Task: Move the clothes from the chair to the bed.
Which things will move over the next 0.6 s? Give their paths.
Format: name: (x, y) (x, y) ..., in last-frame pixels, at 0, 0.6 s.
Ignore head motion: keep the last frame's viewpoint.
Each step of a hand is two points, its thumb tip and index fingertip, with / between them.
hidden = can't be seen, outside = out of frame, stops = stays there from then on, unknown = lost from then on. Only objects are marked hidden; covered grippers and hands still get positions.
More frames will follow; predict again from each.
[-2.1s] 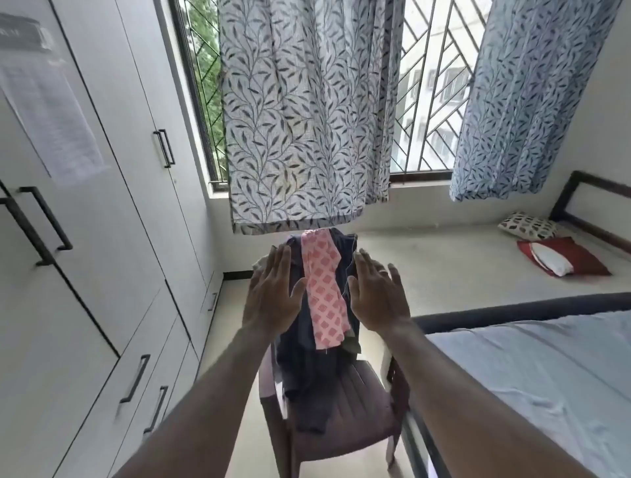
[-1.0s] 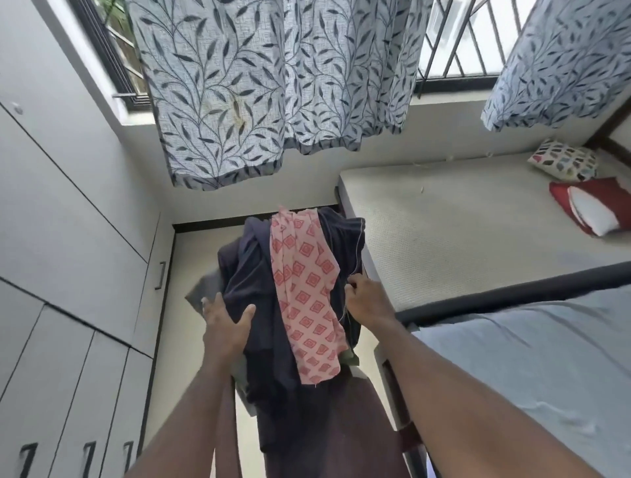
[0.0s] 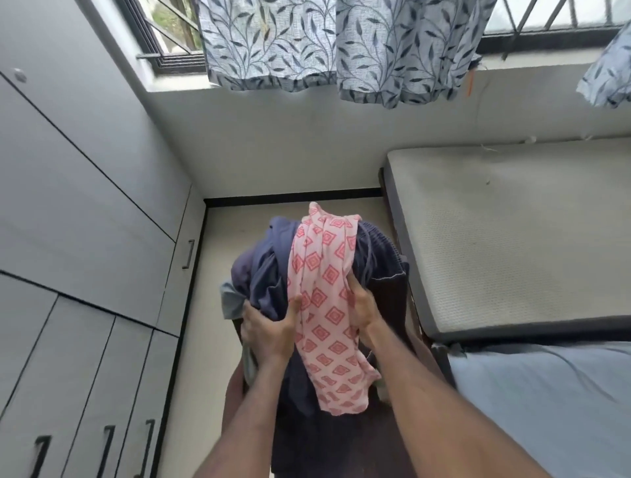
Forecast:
left hand: (298, 292)/(257, 297) (257, 263)/(254, 296)
right hand: (339, 266)/(324, 291) (322, 269)/(305, 278)

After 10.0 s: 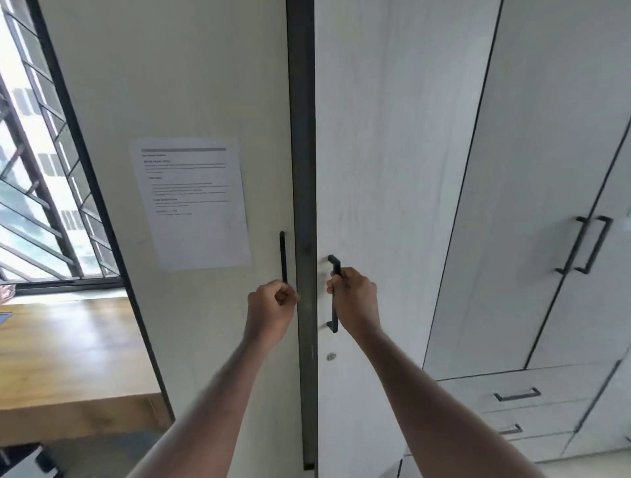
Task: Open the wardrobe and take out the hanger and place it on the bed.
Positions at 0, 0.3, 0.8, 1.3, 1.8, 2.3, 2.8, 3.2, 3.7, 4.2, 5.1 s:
plain white wardrobe door: (389, 227) (420, 249) (504, 237) (548, 241) (545, 258) (551, 248) stops
white wardrobe door with paper notice: (197, 227) (197, 227) (197, 227) (197, 227) (197, 227) (197, 227) (194, 206) (201, 227) (168, 258) (61, 275) (17, 304)
left hand: (293, 294)/(295, 300) (334, 342)/(342, 349) (423, 329)/(426, 337) (452, 324)/(451, 332) (411, 330)/(413, 337) (318, 300)/(316, 302) (285, 261)/(288, 261) (288, 280)/(279, 276) (245, 336)/(209, 338) (34, 378)/(40, 320) outside
right hand: (341, 281)/(330, 288) (411, 313)/(396, 321) (513, 345)/(487, 303) (610, 347)/(593, 313) (589, 360)/(580, 346) (403, 298)/(400, 291) (352, 287)/(350, 273) (321, 274)/(317, 262) (250, 318)/(243, 306) (182, 352)/(174, 339) (144, 319)/(139, 301)

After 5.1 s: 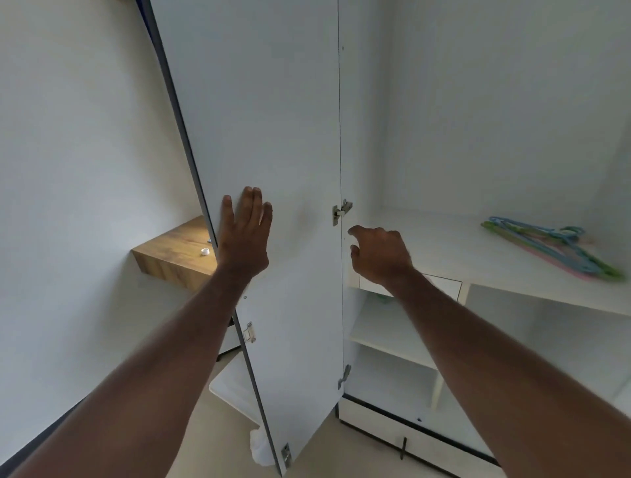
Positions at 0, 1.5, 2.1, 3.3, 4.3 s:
bunch of colorful hangers: (552, 247) (552, 247) (544, 240) (568, 281) outside
left hand: (260, 246)/(260, 204) (533, 219)/(522, 222) (530, 221)/(519, 223) (557, 239)/(548, 241) outside
right hand: (356, 244)/(353, 230) (592, 247)/(601, 247) (567, 252)/(584, 251) (601, 289)/(610, 296) unknown

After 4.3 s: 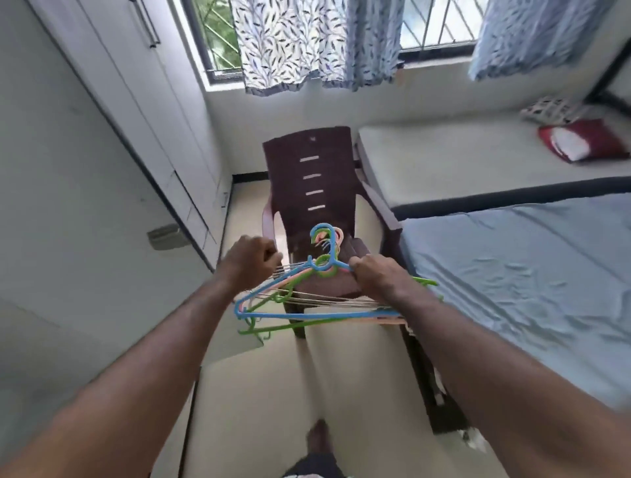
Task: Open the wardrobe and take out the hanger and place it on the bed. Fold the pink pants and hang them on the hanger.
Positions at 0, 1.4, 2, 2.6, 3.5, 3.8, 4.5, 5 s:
bunch of colorful hangers: (320, 289) (523, 232) (521, 236) (478, 242) (438, 254) stops
left hand: (280, 257)/(273, 264) (520, 207)/(516, 211) (532, 217)/(533, 219) (491, 223)/(487, 223) (462, 241)/(460, 239) (471, 237)/(469, 236) (564, 229)/(564, 229) outside
right hand: (354, 274)/(355, 272) (578, 199)/(574, 202) (579, 200)/(576, 203) (514, 207)/(514, 210) (469, 229)/(466, 229) (486, 228)/(482, 230) (583, 225)/(582, 228) outside

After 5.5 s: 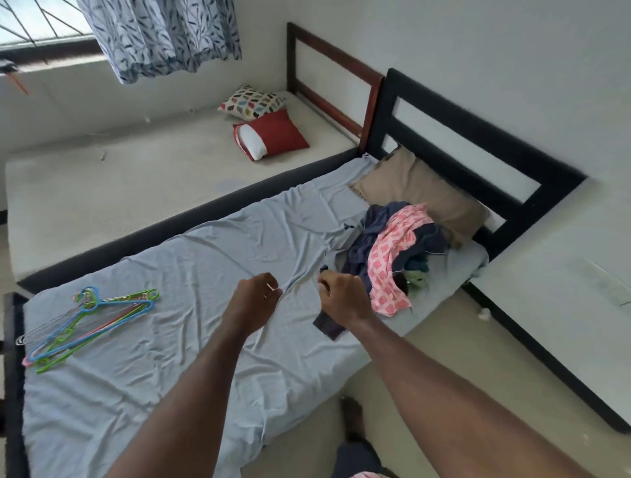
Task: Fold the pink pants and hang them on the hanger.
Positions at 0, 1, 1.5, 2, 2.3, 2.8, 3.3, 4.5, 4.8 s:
pink patterned pants: (387, 254) (387, 254) (387, 254) (394, 254) (388, 260) (400, 247) (377, 268) (205, 322) (234, 340)
left hand: (278, 291)/(276, 292) (407, 195)/(408, 198) (416, 191)/(417, 192) (418, 197)/(415, 198) (416, 206)/(414, 205) (434, 192)/(425, 195) (389, 219)/(387, 216) (185, 341)/(197, 336) (156, 337)/(172, 342)
right hand: (324, 286)/(324, 287) (441, 204)/(441, 208) (443, 203)/(441, 206) (432, 199)/(426, 194) (423, 205)/(421, 205) (423, 189)/(420, 193) (386, 215)/(383, 208) (263, 212)/(262, 210) (240, 195)/(240, 208)

